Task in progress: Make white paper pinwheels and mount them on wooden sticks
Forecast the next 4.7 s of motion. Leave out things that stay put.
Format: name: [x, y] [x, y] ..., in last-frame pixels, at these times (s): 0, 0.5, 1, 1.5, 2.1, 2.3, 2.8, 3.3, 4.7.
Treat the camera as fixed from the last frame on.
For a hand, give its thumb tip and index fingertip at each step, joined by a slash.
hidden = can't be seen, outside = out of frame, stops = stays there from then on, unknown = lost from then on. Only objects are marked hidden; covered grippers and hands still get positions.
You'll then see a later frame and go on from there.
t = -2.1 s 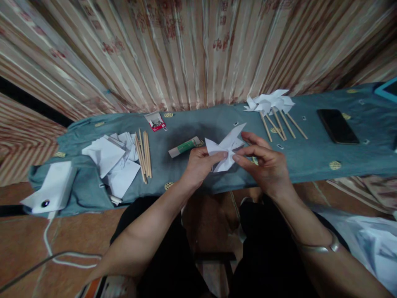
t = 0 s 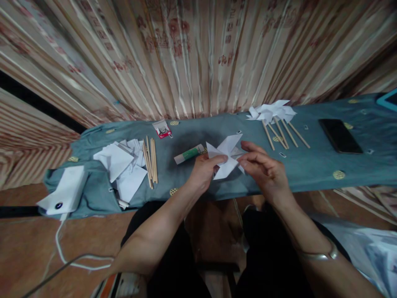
white paper pinwheel: [227, 156] [227, 158] [229, 157] [235, 163] [229, 170] [228, 175] [228, 165] [223, 150] [226, 154]
left hand: [230, 158]/[227, 157] [230, 159]/[227, 160] [232, 160]/[229, 160] [240, 165]/[238, 165] [233, 174]/[230, 171] [234, 180]/[231, 176] [230, 167]/[225, 165] [225, 152]/[222, 153] [227, 155]/[224, 156]
right hand: [240, 162]/[239, 162] [237, 161]/[236, 163] [234, 164]/[234, 164] [238, 174]/[240, 172] [232, 187]/[233, 182] [233, 191]/[232, 187] [231, 176]/[230, 175] [224, 158]/[225, 160] [228, 159]/[228, 165]

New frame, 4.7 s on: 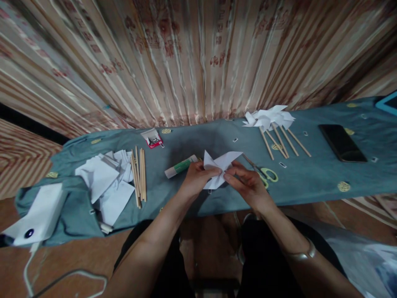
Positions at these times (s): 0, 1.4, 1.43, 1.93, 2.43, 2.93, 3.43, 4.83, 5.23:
white paper pinwheel: [221, 170] [220, 170] [220, 170] [220, 170] [224, 171] [227, 173] [229, 175] [173, 146] [176, 149]
left hand: [223, 171]/[219, 172] [222, 172]/[218, 173] [222, 171]/[218, 173] [222, 172]/[218, 172] [226, 175]/[223, 173] [229, 175]/[224, 175] [229, 176]/[224, 179] [176, 149]/[174, 148] [178, 150]/[176, 150]
right hand: [223, 176]/[224, 183] [222, 175]/[223, 181] [222, 175]/[223, 181] [223, 176]/[222, 179] [234, 171]/[230, 165] [228, 176]/[226, 171] [227, 175]/[225, 167] [225, 163]/[223, 161] [213, 171]/[209, 170]

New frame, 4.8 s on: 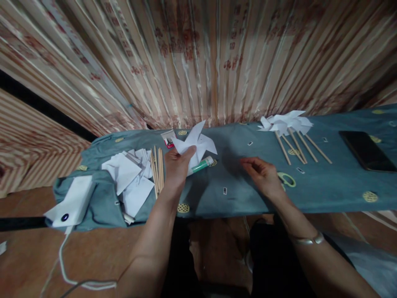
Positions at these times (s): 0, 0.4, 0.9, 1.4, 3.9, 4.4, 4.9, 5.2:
white paper pinwheel: [195, 145] [198, 148] [206, 149] [227, 164] [236, 173] [211, 155] [210, 153] [209, 151]
left hand: [199, 148]/[196, 147] [200, 149]/[197, 150] [209, 151]/[206, 151] [225, 166]/[224, 169] [235, 176]/[228, 178] [211, 152]/[208, 164] unknown
right hand: [242, 164]/[239, 163] [229, 171]/[225, 171] [228, 169]/[224, 171] [230, 173]/[225, 174] unknown

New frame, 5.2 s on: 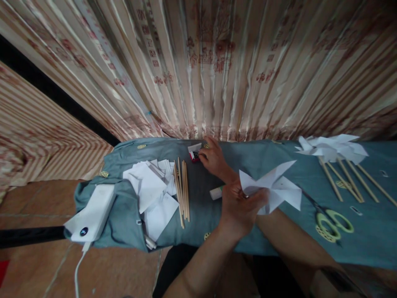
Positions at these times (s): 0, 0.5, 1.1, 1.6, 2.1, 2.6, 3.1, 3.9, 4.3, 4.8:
white paper pinwheel: [271, 188] [269, 186] [265, 185] [271, 189] [270, 188] [276, 188] [281, 192] [266, 184] [268, 185] [271, 187]
left hand: [282, 189]/[264, 196] [271, 189]/[262, 195] [271, 185]/[261, 194] [274, 191]/[266, 198] [274, 192]/[265, 191] [280, 192]/[270, 189] [283, 195]/[275, 195] [272, 187]/[264, 186] [272, 188]/[265, 188] [274, 190]/[267, 190]
right hand: [201, 155]/[198, 156] [197, 154]/[196, 156] [197, 153]/[195, 158] [201, 150]/[199, 151] [261, 174]/[258, 178] [283, 201]/[277, 203] [277, 200]/[273, 201] [280, 204]/[277, 202] [282, 204]/[275, 205] [284, 206]/[276, 207]

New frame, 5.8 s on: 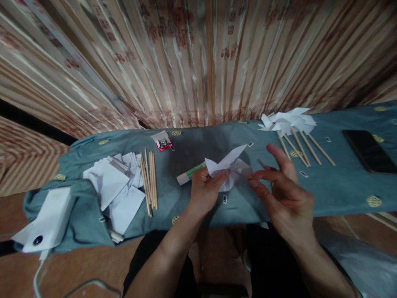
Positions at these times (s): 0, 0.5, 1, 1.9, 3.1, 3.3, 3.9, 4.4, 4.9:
white paper pinwheel: [229, 169] [233, 172] [234, 173] [234, 172] [240, 179] [241, 178] [240, 175] stops
small metal thumbtack: [249, 177] [236, 178] [236, 178] hidden hidden hidden hidden hidden hidden
left hand: [230, 171]/[229, 174] [233, 175]/[234, 175] [233, 175]/[234, 177] [235, 178]/[232, 181] [243, 181]/[238, 185] [242, 180]/[237, 185] [239, 177]/[237, 179] [242, 178]/[237, 174] [238, 178]/[234, 177]
right hand: [251, 180]/[248, 180] [240, 178]/[236, 179] [240, 178]/[237, 179] [238, 179]/[237, 180] [242, 183]/[241, 181] [242, 183]/[241, 181] [241, 181]/[241, 178] stops

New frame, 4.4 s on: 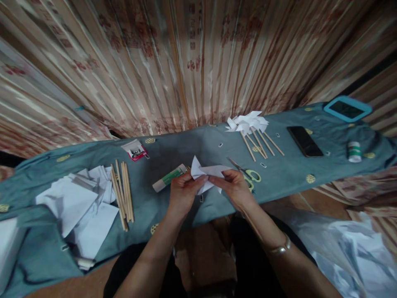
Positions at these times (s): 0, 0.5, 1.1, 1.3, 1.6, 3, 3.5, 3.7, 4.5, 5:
left hand: [209, 177]/[206, 174] [206, 177]/[204, 178] [207, 178]/[204, 183] [207, 178]/[203, 183] [207, 178]/[203, 183] [208, 177]/[201, 186] [207, 178]/[200, 188] [207, 178]/[200, 188] [207, 178]/[204, 183] [207, 180]/[205, 180]

